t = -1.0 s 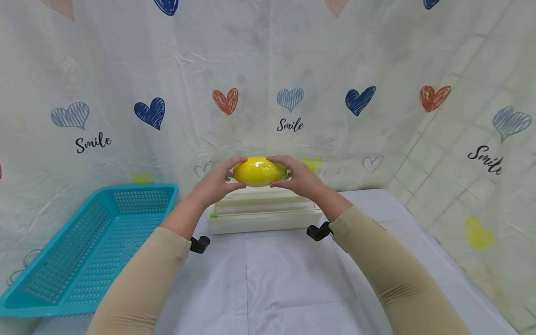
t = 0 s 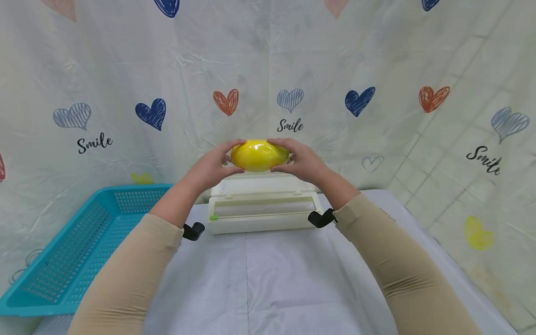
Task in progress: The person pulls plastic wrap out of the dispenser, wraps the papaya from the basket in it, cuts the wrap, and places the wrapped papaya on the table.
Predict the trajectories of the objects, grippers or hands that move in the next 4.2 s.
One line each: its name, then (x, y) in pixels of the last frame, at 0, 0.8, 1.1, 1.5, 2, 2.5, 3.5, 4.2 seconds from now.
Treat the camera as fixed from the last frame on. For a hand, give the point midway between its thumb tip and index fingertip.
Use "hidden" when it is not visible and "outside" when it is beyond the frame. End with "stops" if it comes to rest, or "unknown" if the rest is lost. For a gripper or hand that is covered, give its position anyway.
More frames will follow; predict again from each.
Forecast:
yellow papaya: (258, 155) (262, 177) (262, 200) (262, 217) (264, 224) (263, 218) (262, 216) (263, 209)
clear plastic wrap sheet: (258, 163) (262, 182) (262, 202) (262, 217) (264, 223) (268, 219) (262, 216) (263, 209)
left hand: (252, 156) (254, 177) (255, 200) (253, 213) (263, 229) (263, 221) (259, 210) (259, 212)
right hand: (276, 156) (279, 175) (280, 198) (279, 216) (280, 220) (293, 207) (278, 218) (281, 213)

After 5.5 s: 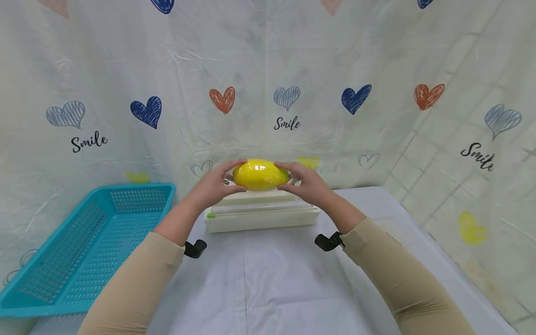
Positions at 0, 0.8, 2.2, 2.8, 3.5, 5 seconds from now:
yellow papaya: (260, 175) (260, 163) (266, 223) (264, 246) (264, 246) (262, 251)
clear plastic wrap sheet: (260, 181) (259, 170) (267, 229) (265, 245) (264, 242) (244, 239)
left hand: (254, 175) (254, 163) (258, 225) (259, 248) (255, 246) (220, 209)
right hand: (283, 176) (285, 164) (290, 222) (284, 246) (285, 245) (251, 209)

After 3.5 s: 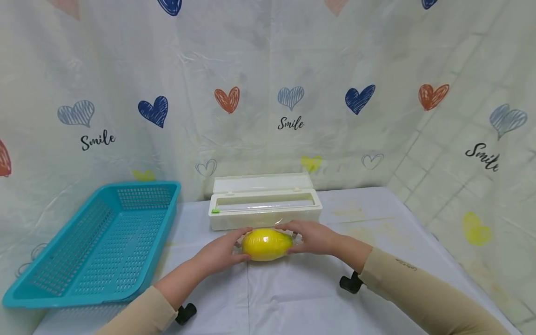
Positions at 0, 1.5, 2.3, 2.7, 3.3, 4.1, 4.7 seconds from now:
clear plastic wrap sheet: (267, 237) (247, 230) stops
green slide cutter: (215, 211) (215, 211) (215, 210) (214, 210) (221, 211) (225, 211) (229, 210)
left hand: (258, 244) (224, 208) stops
right hand: (287, 243) (255, 207) (224, 210) (224, 212) (232, 212) (235, 212) (241, 212)

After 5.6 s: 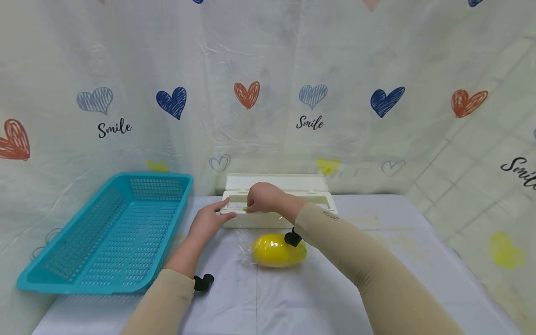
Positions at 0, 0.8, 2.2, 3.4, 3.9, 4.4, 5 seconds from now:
clear plastic wrap sheet: (271, 238) (271, 238) (271, 238) (288, 240) (288, 242) (290, 246) (291, 251)
green slide cutter: (246, 209) (298, 210) (332, 209) stops
left hand: (238, 206) (237, 206) (237, 206) (240, 213) (241, 218) (241, 223) (240, 234)
right hand: (256, 213) (306, 213) (341, 213) (331, 216) (333, 216) (338, 221) (345, 239)

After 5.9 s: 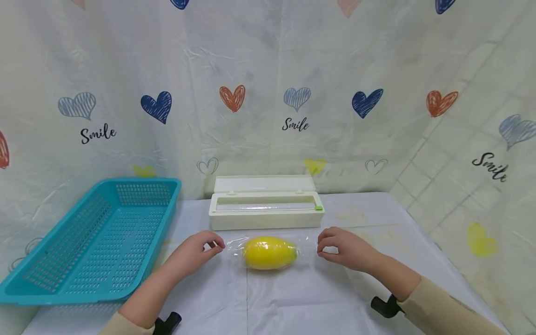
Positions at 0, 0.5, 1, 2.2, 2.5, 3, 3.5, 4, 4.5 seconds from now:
clear plastic wrap sheet: (270, 249) (270, 252) (269, 250) (270, 249) (272, 253) (271, 258) (274, 258) (270, 264) (270, 265)
left hand: (229, 250) (231, 251) (230, 247) (267, 246) (264, 245) (258, 242) (263, 253) (270, 249) (269, 249)
right hand: (328, 258) (325, 259) (325, 256) (291, 247) (292, 250) (292, 255) (284, 244) (286, 250) (288, 253)

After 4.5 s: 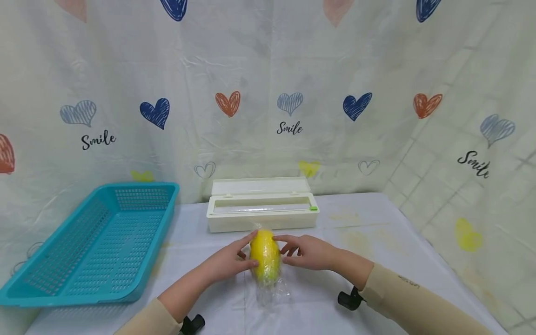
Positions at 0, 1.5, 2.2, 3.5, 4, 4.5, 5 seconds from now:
left hand: (265, 248) (271, 290) (274, 286) (267, 265) (267, 252) stops
right hand: (284, 252) (292, 288) (287, 280) (281, 264) (284, 261) (282, 263) (283, 258)

